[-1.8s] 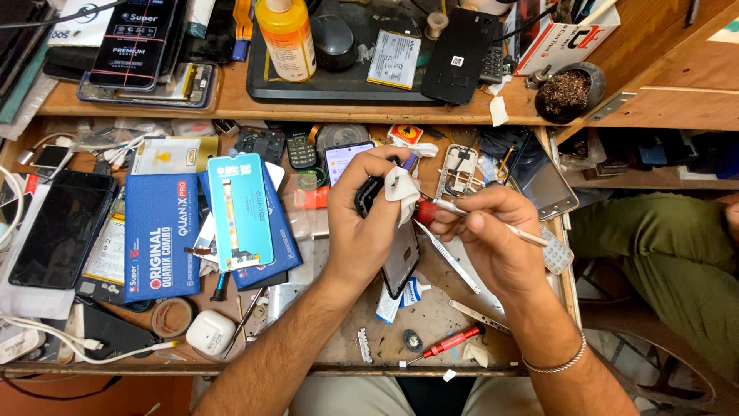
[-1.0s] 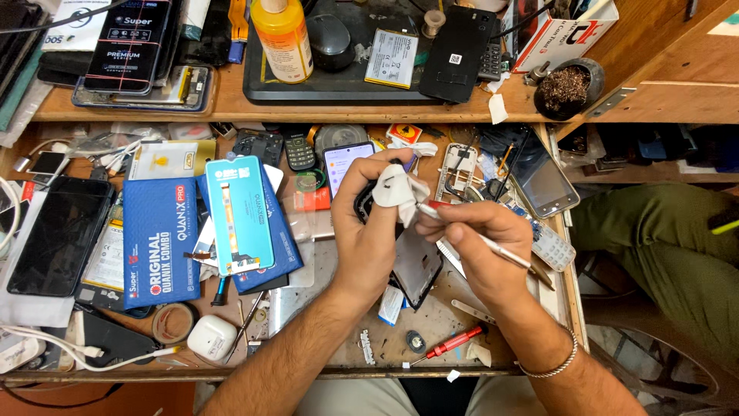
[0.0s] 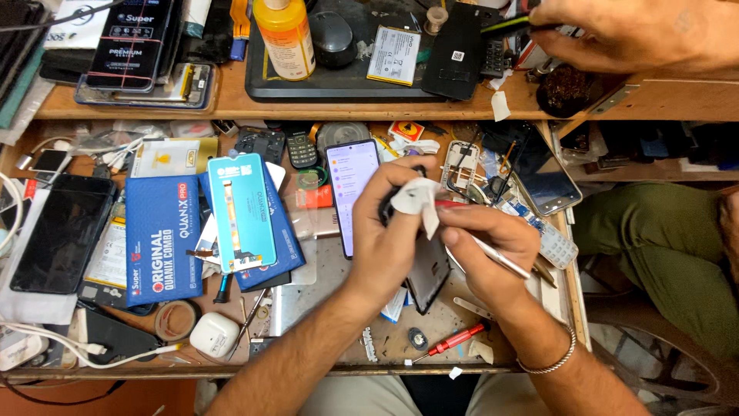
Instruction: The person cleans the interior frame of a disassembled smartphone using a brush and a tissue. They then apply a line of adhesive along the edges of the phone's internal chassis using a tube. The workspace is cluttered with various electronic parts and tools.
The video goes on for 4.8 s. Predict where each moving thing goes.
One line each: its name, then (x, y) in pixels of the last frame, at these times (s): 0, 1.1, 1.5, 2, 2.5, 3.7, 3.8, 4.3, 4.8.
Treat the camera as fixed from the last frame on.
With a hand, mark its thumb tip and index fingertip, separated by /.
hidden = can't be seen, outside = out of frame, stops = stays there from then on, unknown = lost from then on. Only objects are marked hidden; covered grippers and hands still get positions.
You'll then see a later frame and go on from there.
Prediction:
smartphone chassis frame: (420, 254) (402, 231) (415, 236) (387, 274) (392, 275) (413, 251) (413, 252) (414, 250) (406, 262)
white tissue: (418, 201) (428, 235) (442, 258) stops
silver craft knife: (480, 245) (536, 229) (529, 229) (519, 235) (509, 233) (501, 222) (501, 223) (517, 215) (436, 183)
left hand: (422, 192)/(425, 190) (429, 228)/(444, 198) (445, 233)/(454, 229) (459, 225)/(455, 234) (448, 215)/(447, 220) (434, 191)/(434, 194) (434, 191)/(434, 194) (425, 185)/(427, 189) (450, 207)/(447, 215)
right hand: (449, 231)/(448, 214) (538, 226)/(520, 230) (529, 223)/(513, 229) (503, 237)/(488, 235) (493, 229)/(485, 224) (489, 216)/(483, 203) (489, 217)/(482, 208) (511, 208)/(503, 201) (457, 209)/(471, 196)

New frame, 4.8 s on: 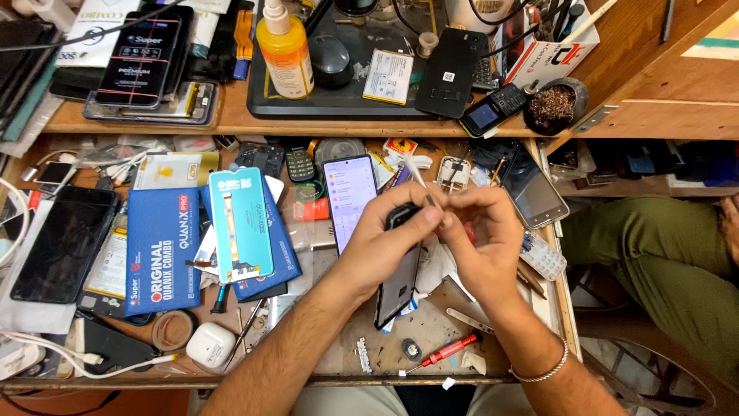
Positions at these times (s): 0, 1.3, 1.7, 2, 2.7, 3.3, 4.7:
smartphone chassis frame: (398, 268) (375, 285) (389, 287) (387, 287) (393, 290) (396, 284) (382, 297)
silver craft knife: (425, 192) (442, 208) (452, 186) (459, 198) (458, 213) (465, 210) (463, 221)
left hand: (438, 214)/(437, 222) (433, 222)/(435, 223) (440, 244)/(459, 236) (431, 239)/(437, 239) (452, 233)/(447, 226) (449, 230)/(447, 225) (445, 235)/(448, 247)
right hand: (446, 216)/(459, 203) (442, 226)/(455, 197) (488, 190)/(487, 184) (468, 199)/(470, 190) (465, 209)/(470, 202) (500, 195)/(494, 190) (488, 200)/(481, 196)

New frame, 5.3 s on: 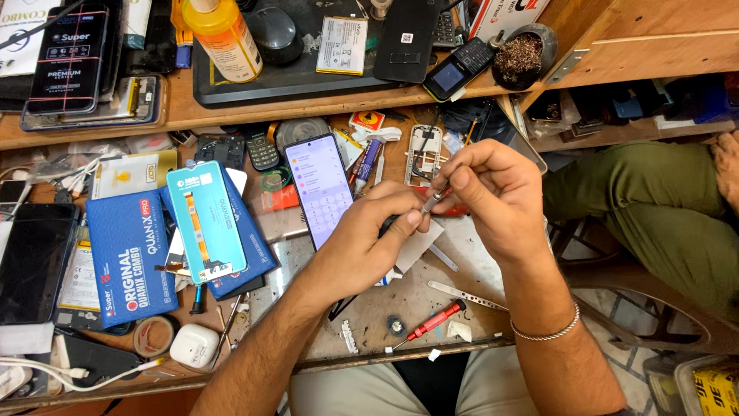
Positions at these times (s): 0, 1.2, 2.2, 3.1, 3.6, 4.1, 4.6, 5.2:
right hand: (459, 170)/(451, 169) (453, 177)/(453, 178) (429, 214)/(422, 176) (428, 207)/(423, 194) (426, 214)/(423, 198) (425, 214)/(422, 182) (428, 215)/(425, 155) (430, 214)/(447, 128)

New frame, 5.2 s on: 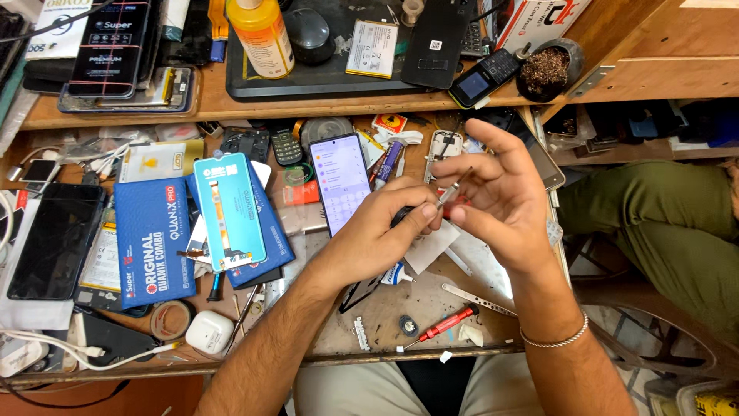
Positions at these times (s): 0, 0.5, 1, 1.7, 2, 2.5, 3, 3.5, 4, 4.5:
smartphone chassis frame: (367, 280) (369, 280) (371, 281) (367, 282) (368, 282) (365, 283) (369, 284) (376, 262) (386, 242) (392, 241)
silver craft knife: (454, 190) (454, 196) (462, 193) (460, 195) (456, 193) (454, 196) (451, 196) (463, 200) (438, 225) (425, 202)
left hand: (434, 210)/(432, 228) (437, 214)/(436, 226) (439, 214)/(437, 232) (437, 215)/(436, 232) (440, 218)/(436, 234) (438, 216)/(435, 234) (436, 212)/(437, 231) (428, 200)/(424, 208) (424, 192)/(420, 183) (415, 187)/(412, 183)
right hand: (455, 212)/(476, 130) (439, 232)/(443, 183) (446, 204)/(451, 194) (452, 206)/(442, 194) (442, 212)/(450, 205) (454, 205)/(449, 196) (445, 209)/(442, 183) (470, 182)/(460, 179) (428, 212)/(430, 182) (426, 197)/(426, 203)

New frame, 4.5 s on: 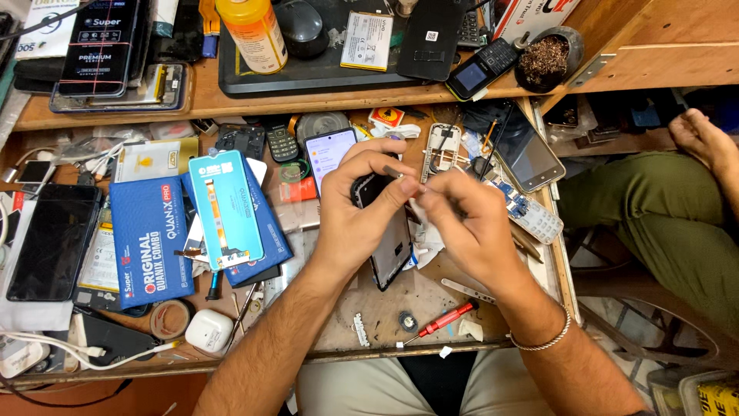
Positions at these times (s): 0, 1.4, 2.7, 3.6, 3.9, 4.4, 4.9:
smartphone chassis frame: (389, 237) (396, 226) (394, 244) (390, 249) stops
silver craft knife: (423, 196) (421, 195) (508, 184) (498, 192) (495, 193) (496, 197) (490, 196)
left hand: (412, 182)/(409, 177) (416, 188)/(412, 188) (341, 130)/(429, 126) (348, 135)/(442, 155) (354, 135)/(443, 158) (354, 137)/(445, 162) (361, 139)/(447, 159)
right hand: (423, 191)/(424, 197) (438, 205)/(424, 206) (477, 187)/(481, 179) (474, 187)/(478, 178) (467, 187)/(471, 182) (475, 193)/(479, 186) (465, 190)/(470, 191)

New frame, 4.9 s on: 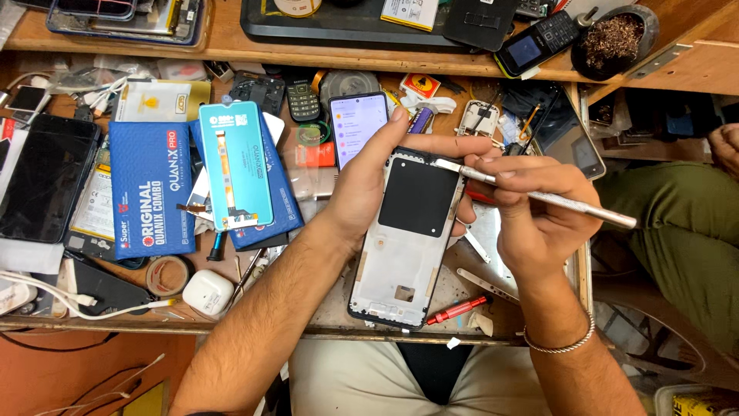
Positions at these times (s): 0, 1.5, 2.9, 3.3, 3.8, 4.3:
smartphone chassis frame: (406, 239) (402, 234) (400, 233) (404, 231) (400, 229) (406, 214)
silver craft knife: (535, 193) (518, 185) (515, 184) (505, 187) (530, 176) (539, 184)
left hand: (397, 106)/(491, 144) (398, 109)/(475, 143) (398, 109)/(476, 144) (400, 109)/(476, 142) (388, 100)/(477, 136) (425, 136)/(432, 137)
right hand: (508, 183)/(511, 184) (490, 175)/(496, 171) (486, 175)/(493, 170) (478, 171)/(477, 173) (506, 172)/(506, 164) (508, 178)/(517, 169)

